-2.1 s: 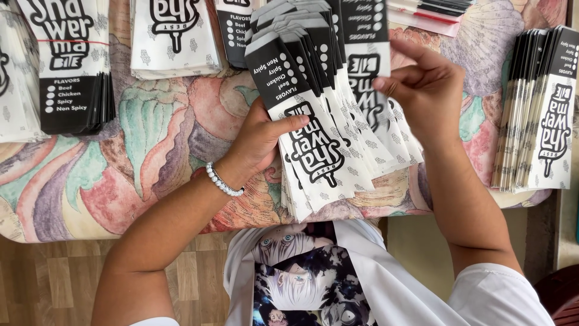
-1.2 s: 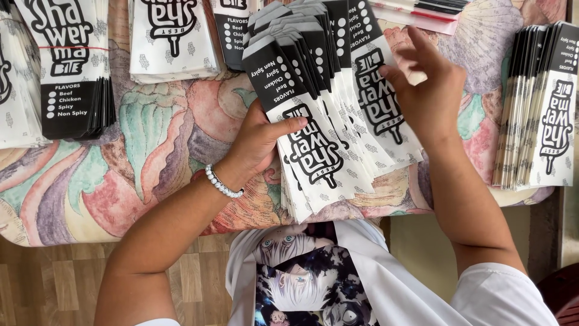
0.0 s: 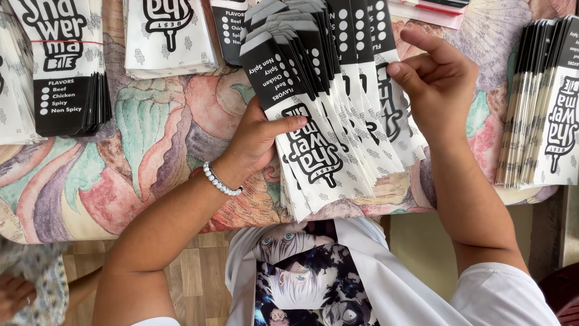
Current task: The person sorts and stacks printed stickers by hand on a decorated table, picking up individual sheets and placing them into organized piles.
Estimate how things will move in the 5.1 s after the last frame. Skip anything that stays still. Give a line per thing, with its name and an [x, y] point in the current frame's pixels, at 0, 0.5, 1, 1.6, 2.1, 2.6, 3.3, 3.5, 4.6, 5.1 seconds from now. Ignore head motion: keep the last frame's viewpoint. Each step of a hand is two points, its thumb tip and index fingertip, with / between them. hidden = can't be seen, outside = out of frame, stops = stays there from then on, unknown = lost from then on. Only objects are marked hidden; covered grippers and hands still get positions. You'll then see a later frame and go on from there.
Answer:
black-and-white shawarma wrapper: hidden [355, 80] [379, 79] hidden hidden hidden hidden hidden hidden hidden
black-and-white shawarma wrapper: hidden hidden hidden [361, 84] [383, 80] hidden hidden hidden hidden hidden
black-and-white shawarma wrapper: hidden hidden hidden hidden hidden hidden [359, 86] [371, 74] hidden hidden
right hand: [388, 66]/[404, 35] [363, 88]/[367, 46] [379, 82]/[406, 30] [361, 102]/[371, 62] [383, 62]/[410, 27] [371, 102]/[381, 64] [359, 109]/[369, 68] [376, 79]/[402, 34] [359, 102]/[373, 58] [368, 92]/[370, 87]

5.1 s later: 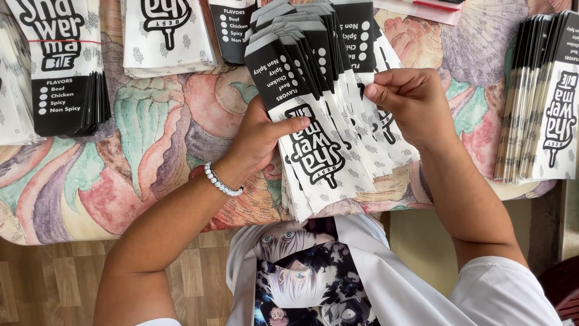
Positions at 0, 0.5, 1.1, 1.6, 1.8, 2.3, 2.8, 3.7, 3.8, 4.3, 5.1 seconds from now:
black-and-white shawarma wrapper: [363, 86] [360, 86] [359, 85] [373, 77] [371, 77] [367, 77] [367, 77] hidden hidden hidden hidden
right hand: [366, 89]/[368, 84] [374, 76]/[375, 82] [366, 95]/[377, 46] [375, 78]/[392, 47] [366, 72]/[394, 37] [353, 106]/[364, 71] [356, 97]/[370, 49] [344, 106]/[359, 56] [344, 109]/[359, 60] [363, 92]/[370, 55] [358, 99]/[366, 55]

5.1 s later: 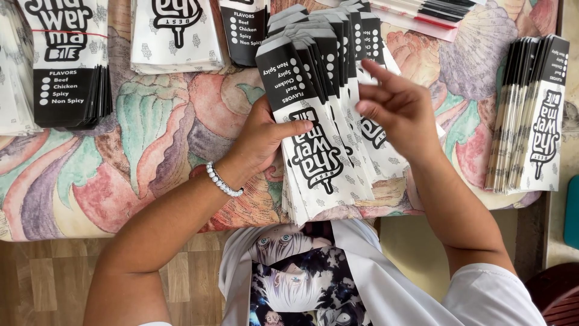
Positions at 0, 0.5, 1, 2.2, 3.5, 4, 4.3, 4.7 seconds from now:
black-and-white shawarma wrapper: hidden hidden [348, 100] [368, 92] hidden hidden hidden hidden
black-and-white shawarma wrapper: hidden hidden hidden hidden [344, 101] [363, 91] [367, 87] hidden
black-and-white shawarma wrapper: hidden hidden hidden hidden hidden hidden [345, 99] [363, 89]
right hand: [361, 106]/[369, 64] [369, 93]/[387, 58] [349, 115]/[356, 75] [377, 79]/[392, 47] [367, 87]/[395, 43] [363, 97]/[381, 60] [370, 84]/[414, 38] [360, 101]/[379, 59]

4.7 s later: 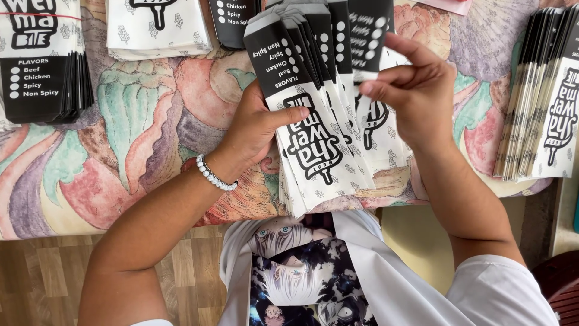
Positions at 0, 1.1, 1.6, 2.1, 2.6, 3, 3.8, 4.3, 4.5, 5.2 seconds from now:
black-and-white shawarma wrapper: hidden hidden [342, 86] [364, 79] [370, 75] hidden hidden hidden hidden hidden
black-and-white shawarma wrapper: hidden hidden hidden hidden hidden hidden [359, 88] [377, 80] [379, 75] hidden
black-and-white shawarma wrapper: hidden hidden hidden hidden hidden hidden hidden hidden [353, 89] [373, 76]
right hand: [364, 85]/[385, 37] [355, 93]/[365, 50] [388, 55]/[414, 14] [382, 64]/[408, 18] [351, 96]/[363, 53] [351, 103]/[363, 55] [361, 96]/[374, 46] [382, 72]/[401, 34] [380, 59]/[419, 10] [384, 51]/[423, 7]

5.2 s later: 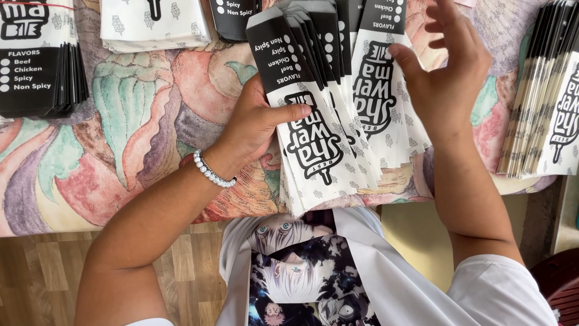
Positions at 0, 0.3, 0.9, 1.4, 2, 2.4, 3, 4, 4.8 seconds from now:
black-and-white shawarma wrapper: hidden [349, 87] [374, 87] [380, 80] hidden hidden hidden hidden hidden
black-and-white shawarma wrapper: hidden hidden hidden hidden hidden [340, 92] [370, 72] [375, 73] hidden
right hand: [389, 45]/outside [354, 102]/[360, 51] [381, 75]/[398, 31] [356, 99]/[369, 42] [366, 91]/[397, 17] [373, 62]/[420, 1] [388, 58]/[419, 8] [354, 91]/[376, 40] [349, 100]/[370, 43]

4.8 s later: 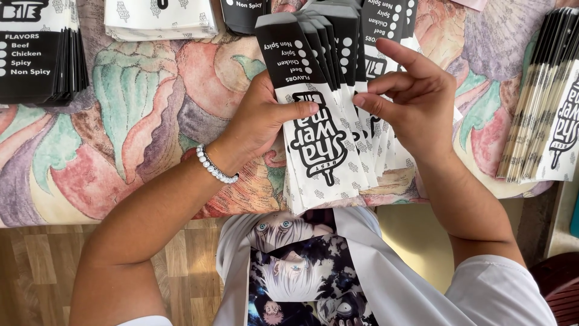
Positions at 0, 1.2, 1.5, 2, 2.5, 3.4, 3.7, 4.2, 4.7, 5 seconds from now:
black-and-white shawarma wrapper: hidden [363, 90] [373, 77] [379, 75] hidden hidden hidden hidden hidden hidden
black-and-white shawarma wrapper: hidden hidden hidden [354, 94] [380, 78] hidden hidden hidden hidden hidden
black-and-white shawarma wrapper: hidden hidden hidden hidden hidden [367, 91] [363, 92] [384, 81] [377, 81] hidden
black-and-white shawarma wrapper: hidden hidden hidden hidden hidden [349, 95] [348, 96] [353, 93] [351, 93] [363, 92]
right hand: [357, 98]/[380, 42] [364, 92]/[400, 28] [379, 79]/[409, 29] [356, 94]/[386, 33] [391, 65]/[427, 19] [373, 87]/[397, 40] [367, 90]/[372, 80] [398, 67]/[408, 63] [392, 58]/[430, 9] [373, 83]/[396, 37]

